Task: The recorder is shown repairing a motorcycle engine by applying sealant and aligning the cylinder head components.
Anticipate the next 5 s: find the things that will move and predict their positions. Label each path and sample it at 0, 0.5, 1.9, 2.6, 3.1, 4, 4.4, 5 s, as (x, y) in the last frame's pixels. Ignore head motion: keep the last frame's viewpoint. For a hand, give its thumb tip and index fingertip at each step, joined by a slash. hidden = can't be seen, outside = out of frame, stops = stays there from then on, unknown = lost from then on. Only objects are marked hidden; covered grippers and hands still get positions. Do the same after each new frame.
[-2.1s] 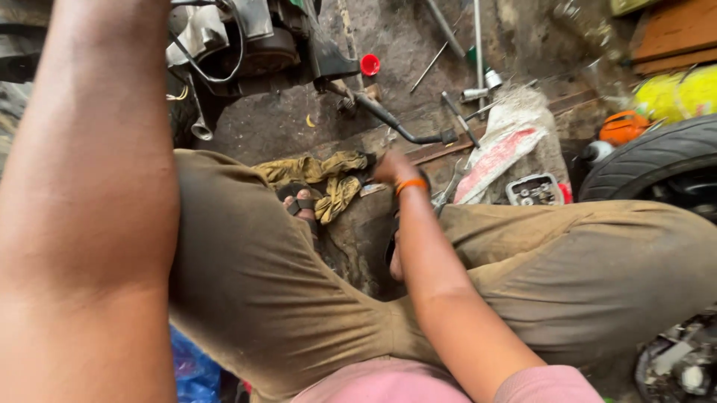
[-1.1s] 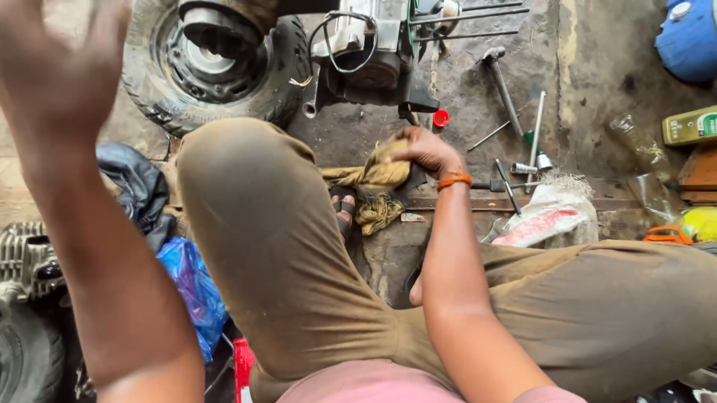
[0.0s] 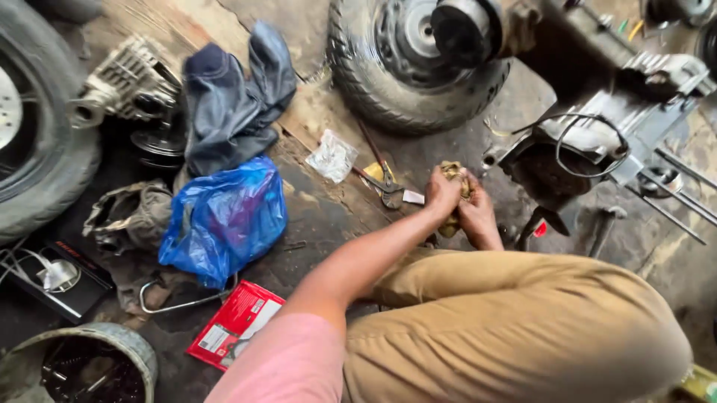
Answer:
dirty yellow rag: (451, 185) (377, 158) hidden hidden outside hidden hidden hidden
red and white sealant tube: (413, 197) hidden (575, 260) hidden hidden hidden hidden hidden
left hand: (468, 170)/(451, 165) (363, 127)/(348, 122) (537, 238)/(537, 218) unknown
right hand: (456, 193)/(458, 172) (431, 210)/(441, 203) (544, 266)/(553, 261) unknown

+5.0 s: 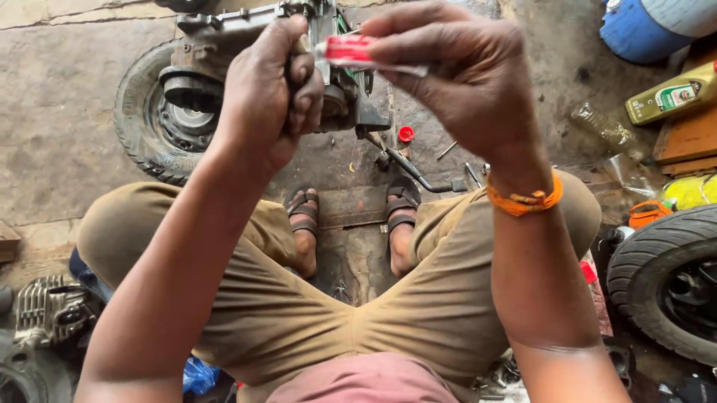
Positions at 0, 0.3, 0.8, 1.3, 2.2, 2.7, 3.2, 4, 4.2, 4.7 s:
red and white sealant tube: (361, 52) (394, 24) hidden hidden (325, 73) (300, 76) (255, 37) (275, 16) (294, 43) (313, 72)
left hand: (296, 20)/(295, 72) (368, 180)/(367, 190) (360, 237)/(357, 243) (339, 266)/(336, 269) (331, 161)/(336, 136) (277, 97)/(295, 99) (260, 10)/(264, 10) (285, 17)/(282, 1) (294, 47)/(297, 38) (300, 77)/(308, 61)
right hand: (383, 64)/(380, 43) (429, 16)/(428, 9) (335, 215)/(337, 214) (323, 218)/(327, 208) (300, 72)/(296, 67) (283, 53)/(278, 47) (399, 58)/(399, 58) (354, 90)/(352, 79) (349, 110)/(349, 96) (351, 105)/(344, 101)

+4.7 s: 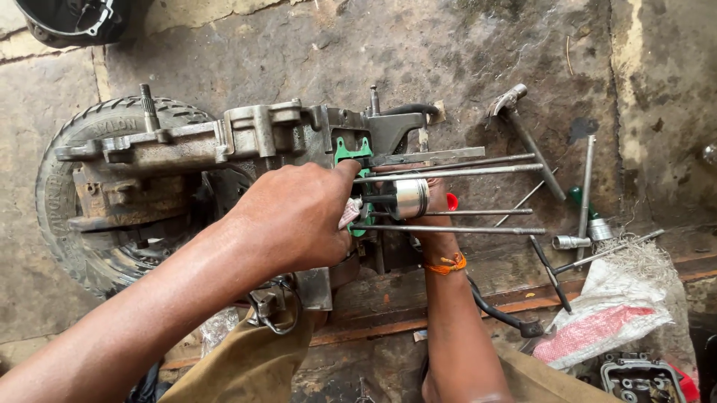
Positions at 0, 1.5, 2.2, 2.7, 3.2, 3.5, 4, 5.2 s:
red and white sealant tube: (351, 210) (327, 197) (402, 164) (388, 180) (373, 186) (369, 180) (370, 179) (337, 210)
left hand: (331, 232)/(339, 177) (325, 217)/(320, 173) (386, 143)/(383, 126) (337, 188)/(349, 174) (350, 186)/(350, 187) (359, 182)/(357, 179) (348, 180)/(353, 180) (357, 235)/(353, 252)
right hand: (394, 180)/(383, 168) (397, 185)/(392, 171) (424, 193)/(425, 169) (408, 181)/(403, 160) (378, 193)/(382, 170) (372, 178)/(375, 156) (376, 176)/(376, 149) (344, 255)/(358, 244)

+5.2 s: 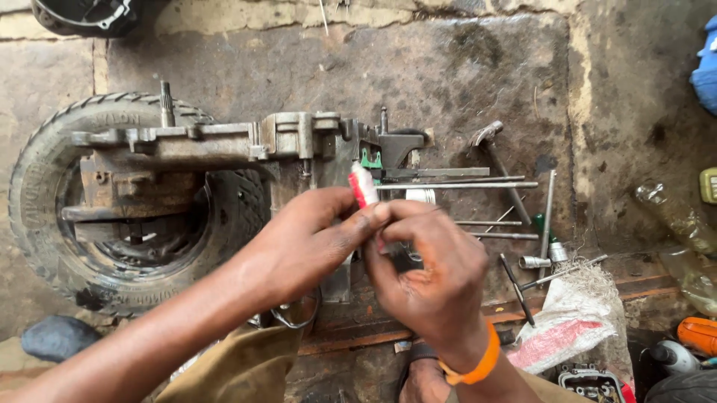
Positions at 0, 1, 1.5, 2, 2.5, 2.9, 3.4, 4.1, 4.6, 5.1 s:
red and white sealant tube: (364, 190) (278, 200) (269, 201) (266, 208) (265, 212) (288, 209) (330, 213) (356, 200) (365, 199) (368, 198)
left hand: (383, 215)/(366, 235) (280, 223)/(269, 205) (270, 227)/(258, 209) (270, 232)/(256, 216) (267, 235)/(252, 223) (286, 237)/(271, 224) (315, 244)/(303, 230) (356, 203)/(328, 210) (355, 206)/(330, 208) (343, 207)/(330, 202)
right hand: (373, 231)/(389, 220) (379, 218)/(363, 195) (386, 213)/(368, 190) (389, 198)/(370, 187) (388, 194)/(371, 190) (391, 196)/(382, 184) (397, 218)/(384, 189) (396, 219)/(379, 184) (397, 219)/(380, 182) (396, 221)/(376, 178)

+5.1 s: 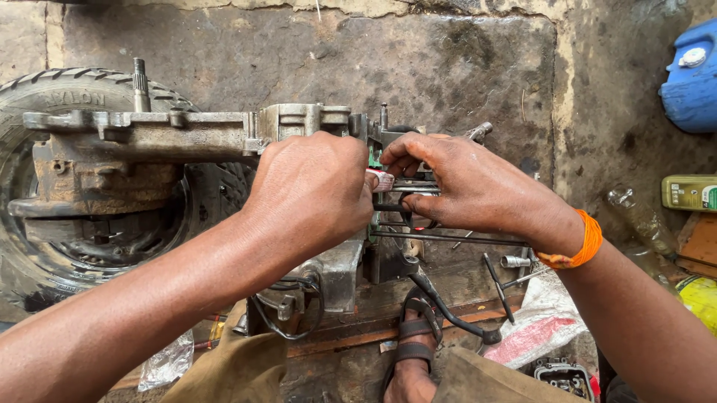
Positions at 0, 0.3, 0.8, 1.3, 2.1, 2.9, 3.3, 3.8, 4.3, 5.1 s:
red and white sealant tube: (380, 180) (380, 180) (375, 178) (315, 180) (308, 182) (313, 177) (381, 156) (360, 143) (345, 153) (334, 157)
left hand: (353, 188)/(339, 183) (379, 185)/(344, 188) (362, 184)/(338, 189) (302, 188)/(292, 174) (305, 187)/(277, 188) (309, 183)/(290, 182) (369, 185)/(377, 155) (352, 175)/(368, 160) (346, 186)/(346, 167) (333, 188)/(329, 164)
right hand: (406, 204)/(388, 160) (415, 205)/(388, 158) (428, 185)/(401, 149) (402, 201)/(372, 148) (385, 188)/(346, 154) (396, 198)/(385, 152) (388, 214)/(402, 191) (385, 214)/(388, 188) (381, 219)/(383, 201) (389, 228)/(390, 194)

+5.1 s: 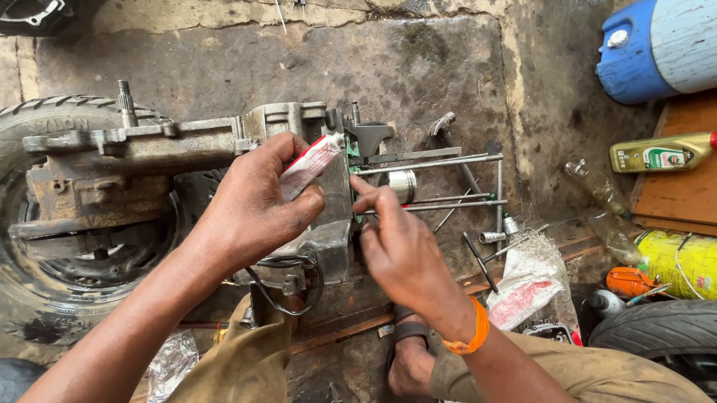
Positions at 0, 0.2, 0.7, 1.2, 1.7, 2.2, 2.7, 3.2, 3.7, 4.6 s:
red and white sealant tube: (310, 166) (310, 168) (310, 174) (290, 181) (276, 194) (270, 197) (267, 197) (270, 202) (277, 204) (294, 186)
left hand: (313, 194)/(307, 173) (313, 196)/(306, 174) (313, 199)/(306, 176) (300, 206)/(292, 187) (285, 215)/(279, 198) (278, 218)/(270, 203) (275, 220)/(266, 203) (277, 225)/(269, 208) (281, 228)/(276, 206) (292, 208)/(293, 199)
right hand: (370, 226)/(366, 195) (370, 221)/(370, 194) (380, 209)/(379, 195) (386, 171)/(373, 154) (390, 176)/(377, 160) (379, 194)/(371, 176) (383, 212)/(369, 183) (370, 256)/(367, 221) (368, 264)/(364, 216) (376, 274)/(373, 237)

